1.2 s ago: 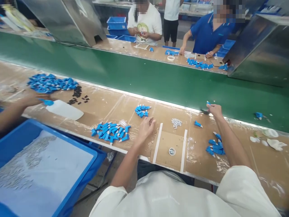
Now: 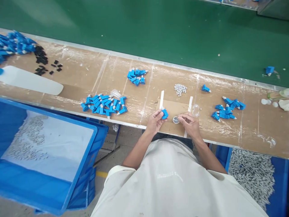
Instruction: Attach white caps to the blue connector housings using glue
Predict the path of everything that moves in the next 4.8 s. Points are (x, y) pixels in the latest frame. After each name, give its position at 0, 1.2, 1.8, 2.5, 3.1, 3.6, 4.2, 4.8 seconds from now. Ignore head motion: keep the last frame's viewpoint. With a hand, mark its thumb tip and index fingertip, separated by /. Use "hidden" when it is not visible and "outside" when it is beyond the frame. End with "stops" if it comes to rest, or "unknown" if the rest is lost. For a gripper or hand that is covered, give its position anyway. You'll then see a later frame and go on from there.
blue connector housing: (164, 114) (173, 124) (172, 125) (163, 118) (162, 118) (160, 111) (160, 109) (161, 106)
blue connector housing: (270, 71) (270, 71) (270, 71) (270, 71) (270, 71) (270, 71) (218, 82) (215, 86)
thin glue applicator stick: (180, 119) (182, 119) (180, 121) (184, 112) hidden hidden hidden hidden
left hand: (165, 112)/(164, 111) (174, 120)/(175, 123) (173, 121)/(175, 122) (163, 115)/(163, 115) (160, 115)/(162, 116) (158, 109)/(159, 112) (158, 107)/(160, 110) (159, 105)/(161, 108)
right hand: (178, 117)/(176, 117) (187, 119)/(185, 119) (183, 122)/(181, 122) (184, 112)/(181, 110) (201, 97)/(200, 99) (223, 74)/(225, 72) (217, 84)/(214, 82) (194, 91)/(186, 92)

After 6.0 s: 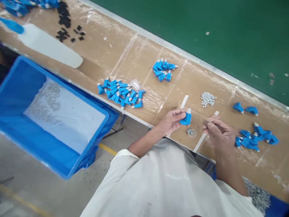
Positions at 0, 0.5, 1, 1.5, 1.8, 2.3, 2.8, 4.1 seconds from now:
blue connector housing: (186, 119) (191, 133) (190, 133) (188, 131) (189, 132) (190, 133) (191, 134) (152, 73)
small white cap: (205, 124) (199, 135) (197, 135) (197, 134) (196, 133) (194, 132) (194, 132) hidden
left hand: (187, 115)/(186, 115) (193, 130)/(192, 128) (192, 130)/(190, 128) (190, 127)/(189, 127) (190, 129)/(190, 128) (190, 131)/(191, 128) (193, 132)/(192, 129) (157, 82)/(153, 76)
right hand: (208, 123)/(205, 121) (202, 138)/(200, 134) (201, 136)/(198, 133) (203, 132)/(199, 131) (199, 132)/(195, 133) (195, 132)/(193, 134) (195, 132)/(195, 130) (250, 118)/(250, 114)

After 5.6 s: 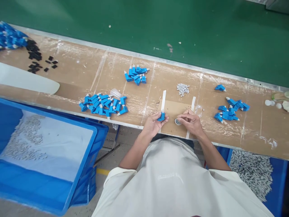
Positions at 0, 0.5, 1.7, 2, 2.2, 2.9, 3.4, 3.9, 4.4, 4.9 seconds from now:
blue connector housing: (162, 117) (164, 118) (177, 127) (177, 127) (177, 127) (170, 123) (170, 123) (170, 122) (171, 119) (177, 118)
thin glue applicator stick: (182, 118) (182, 119) (183, 121) (182, 122) (182, 122) (187, 108) hidden hidden hidden hidden
small white cap: hidden hidden hidden hidden hidden hidden hidden hidden (180, 109) (178, 117)
left hand: (162, 113)/(163, 113) (164, 113)/(165, 116) (176, 121)/(177, 125) (175, 121)/(177, 124) (176, 122)/(177, 123) (170, 119)/(171, 120) (168, 118)/(171, 120) (168, 119)/(170, 120) (169, 117)/(171, 117) (173, 117)/(175, 115)
right hand: (177, 118)/(176, 118) (178, 119)/(176, 118) (186, 122)/(184, 122) (185, 122)/(182, 123) (185, 122)/(181, 123) (188, 108)/(185, 106) (183, 96)/(181, 99) (180, 98)/(181, 101) (180, 109)/(181, 109) (178, 117)/(180, 118)

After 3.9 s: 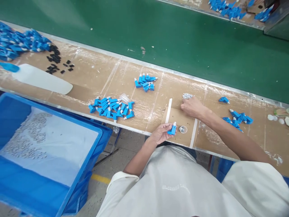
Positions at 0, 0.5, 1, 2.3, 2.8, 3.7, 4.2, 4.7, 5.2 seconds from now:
blue connector housing: (173, 130) (174, 128) (181, 129) (180, 132) (157, 98) hidden hidden hidden hidden
blue connector housing: (224, 99) (224, 99) (224, 99) (224, 99) (224, 99) (226, 100) (204, 124) (178, 118) (174, 124)
small white cap: hidden (186, 118) (185, 126) (183, 130) hidden hidden hidden hidden hidden
left hand: (173, 127)/(174, 128) (174, 125)/(176, 125) (179, 126)/(180, 123) (182, 131)/(181, 128) (159, 99)/(158, 98) (178, 112)/(178, 110) (195, 126)/(201, 119) (178, 115)/(176, 115) (175, 121)/(171, 120)
right hand: (185, 108)/(185, 110) (186, 118)/(187, 118) (185, 126)/(185, 127) (184, 131)/(181, 123) (193, 123)/(189, 116) (222, 104)/(218, 102) (197, 123)/(194, 119) (194, 129)/(192, 124) (184, 127)/(183, 126)

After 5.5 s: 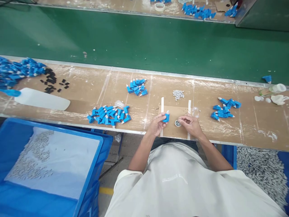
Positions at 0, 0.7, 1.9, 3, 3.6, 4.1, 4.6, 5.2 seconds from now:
blue connector housing: (166, 118) (174, 124) (176, 127) (172, 125) (167, 123) (168, 124) (167, 122) (172, 125)
small white cap: hidden hidden hidden hidden hidden hidden (185, 102) (178, 121)
left hand: (168, 116)/(166, 114) (175, 120)/(175, 123) (176, 123)/(177, 125) (173, 123)/(175, 125) (168, 121)/(170, 121) (169, 121)/(170, 122) (168, 118)/(168, 119) (171, 122)/(173, 120)
right hand: (178, 120)/(177, 121) (191, 118)/(188, 119) (185, 122)/(183, 121) (184, 119)/(182, 120) (188, 101)/(186, 101) (184, 98)/(183, 101) (182, 103)/(184, 105) (178, 119)/(178, 121)

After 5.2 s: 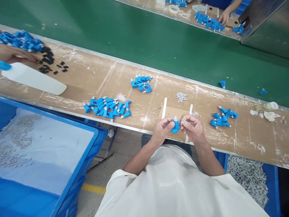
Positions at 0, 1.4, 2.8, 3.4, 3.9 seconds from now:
blue connector housing: (175, 127) (173, 124) (175, 127) (172, 127) (138, 82)
small white cap: (182, 123) (176, 123) (177, 124) (173, 124) hidden
left hand: (175, 123)/(176, 122) (174, 122)/(175, 120) (175, 122)/(176, 125) (173, 123)/(175, 126) (140, 81)/(139, 82)
right hand: (183, 122)/(181, 124) (177, 121)/(177, 124) (183, 122)/(176, 117) (183, 124)/(176, 118) (197, 122)/(192, 118)

